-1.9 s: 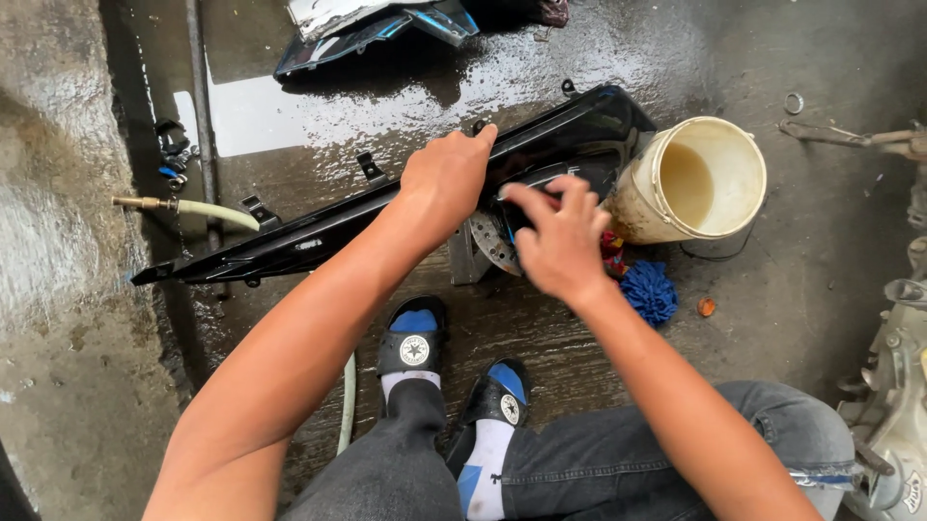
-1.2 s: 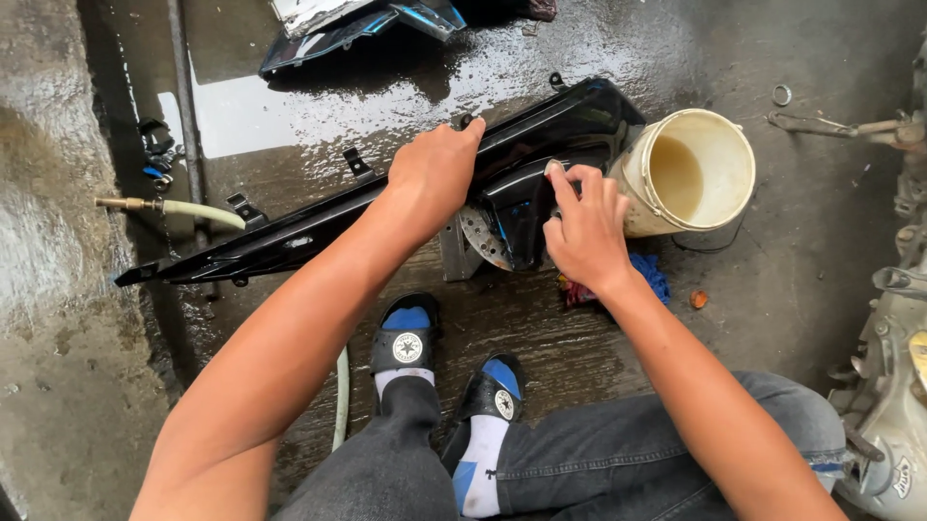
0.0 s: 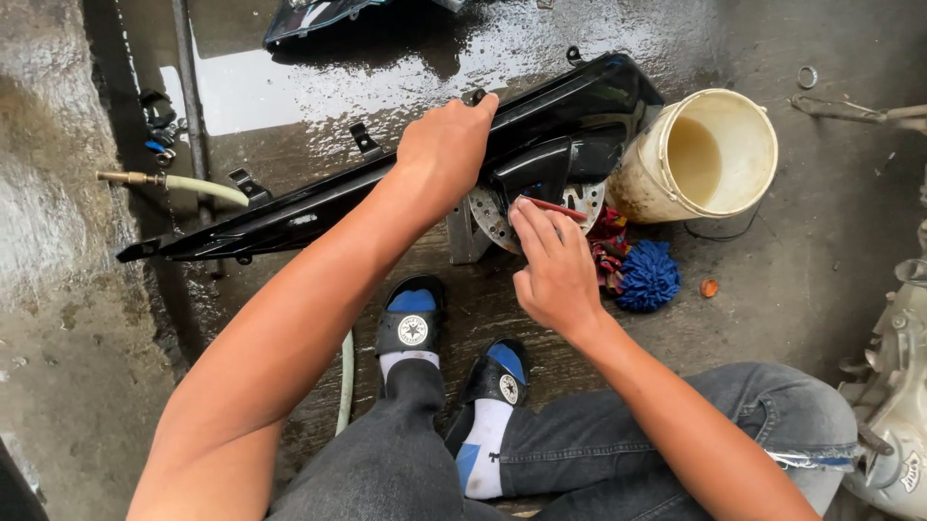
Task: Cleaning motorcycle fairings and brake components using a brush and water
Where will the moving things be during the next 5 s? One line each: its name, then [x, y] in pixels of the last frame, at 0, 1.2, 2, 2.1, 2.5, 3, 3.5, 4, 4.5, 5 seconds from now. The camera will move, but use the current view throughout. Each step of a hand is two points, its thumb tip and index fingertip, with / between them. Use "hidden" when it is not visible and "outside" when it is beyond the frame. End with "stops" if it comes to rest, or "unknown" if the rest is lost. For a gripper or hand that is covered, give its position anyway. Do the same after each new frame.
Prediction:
small red scrubbing pad: [553, 208] [553, 236] [547, 190] [540, 203] [544, 202] [550, 186] [551, 185] [516, 177] hidden hidden
left hand: [460, 143]/[475, 125] [460, 146]/[487, 107] stops
right hand: [525, 264]/[516, 208] [522, 292]/[512, 231] [534, 253]/[534, 190] [529, 271]/[529, 207] [530, 270]/[541, 200] [528, 250]/[550, 184] [536, 252]/[548, 182] [519, 249]/[508, 176] [538, 215]/[511, 173] [531, 213]/[504, 170]

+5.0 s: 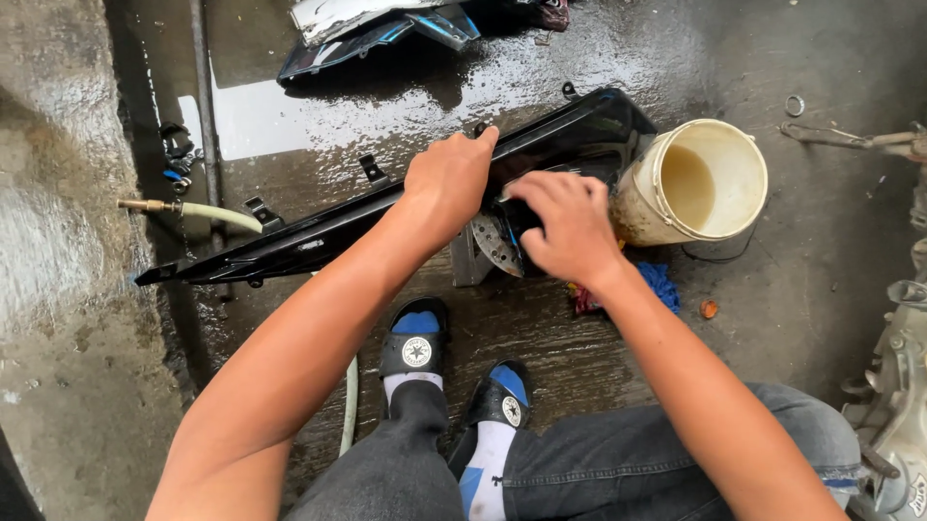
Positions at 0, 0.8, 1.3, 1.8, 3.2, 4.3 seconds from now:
small red scrubbing pad: hidden hidden hidden [546, 210] [558, 222] [546, 235]
right hand: [537, 233]/[510, 192] [539, 233]/[515, 191] [547, 228]/[530, 184] [520, 270]/[508, 209] [557, 290]/[544, 225] [531, 299]/[519, 234]

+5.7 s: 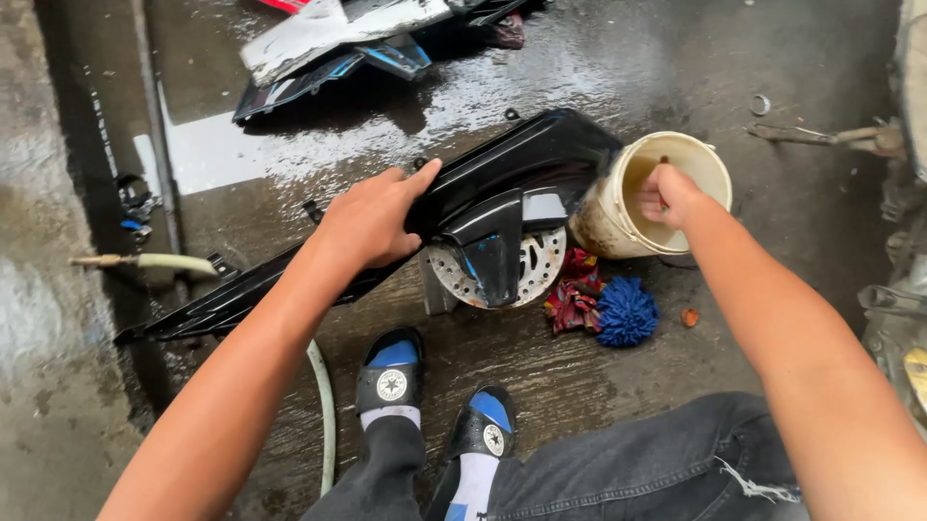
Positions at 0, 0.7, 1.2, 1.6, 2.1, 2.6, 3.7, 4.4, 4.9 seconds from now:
small red scrubbing pad: hidden [537, 153] [697, 155] [675, 181] [540, 207] hidden [672, 151] [566, 119] [667, 159]
long glossy black fairing: [352, 249] [346, 233] [333, 232] [344, 239] [347, 236] [337, 237] [340, 237] [341, 230] [341, 241]
left hand: [414, 239]/[433, 162] [424, 222]/[450, 150] [409, 204]/[442, 150] [423, 232]/[451, 159] [425, 211]/[454, 152] [411, 204]/[444, 154] [415, 201]/[447, 153] [432, 200]/[445, 149] [424, 239]/[439, 159]
right hand: [648, 178]/[641, 184] [527, 174]/[497, 180] [686, 178]/[666, 180] [662, 178]/[646, 178] [532, 212]/[496, 215] [644, 187]/[642, 185] [653, 174]/[644, 177] [561, 148]/[530, 152] [656, 175]/[639, 180]

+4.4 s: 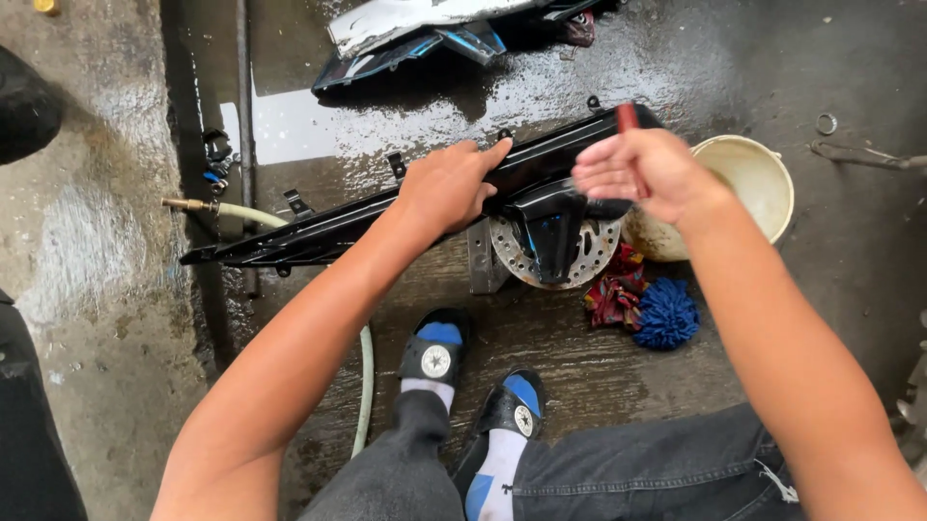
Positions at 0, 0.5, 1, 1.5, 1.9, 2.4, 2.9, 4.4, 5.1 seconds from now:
small red scrubbing pad: [629, 126] [719, 179] [660, 152] [600, 233] [619, 239] hidden hidden [556, 254] [564, 235]
left hand: [487, 191]/[506, 143] [473, 228]/[499, 152] [474, 223]/[503, 150] [475, 189]/[504, 144] [473, 191]/[504, 145] [474, 191]/[507, 148] [476, 192]/[507, 148] [475, 185]/[506, 142] [470, 192]/[505, 142]
right hand: [620, 153]/[588, 155] [706, 195]/[687, 199] [645, 179]/[620, 182] [596, 259]/[614, 241] [607, 261]/[611, 243] [582, 210]/[559, 196] [568, 232]/[550, 192] [544, 311]/[534, 255] [553, 291]/[557, 236]

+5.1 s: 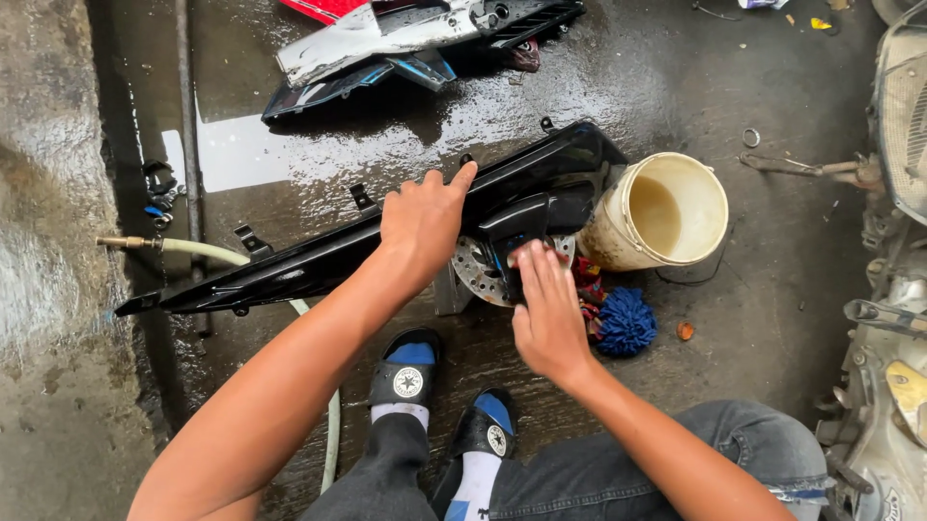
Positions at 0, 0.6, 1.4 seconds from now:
small red scrubbing pad: [530, 250] [527, 264] [526, 200]
right hand: [524, 306]/[523, 252] [516, 322]/[523, 265] [531, 241]/[523, 202]

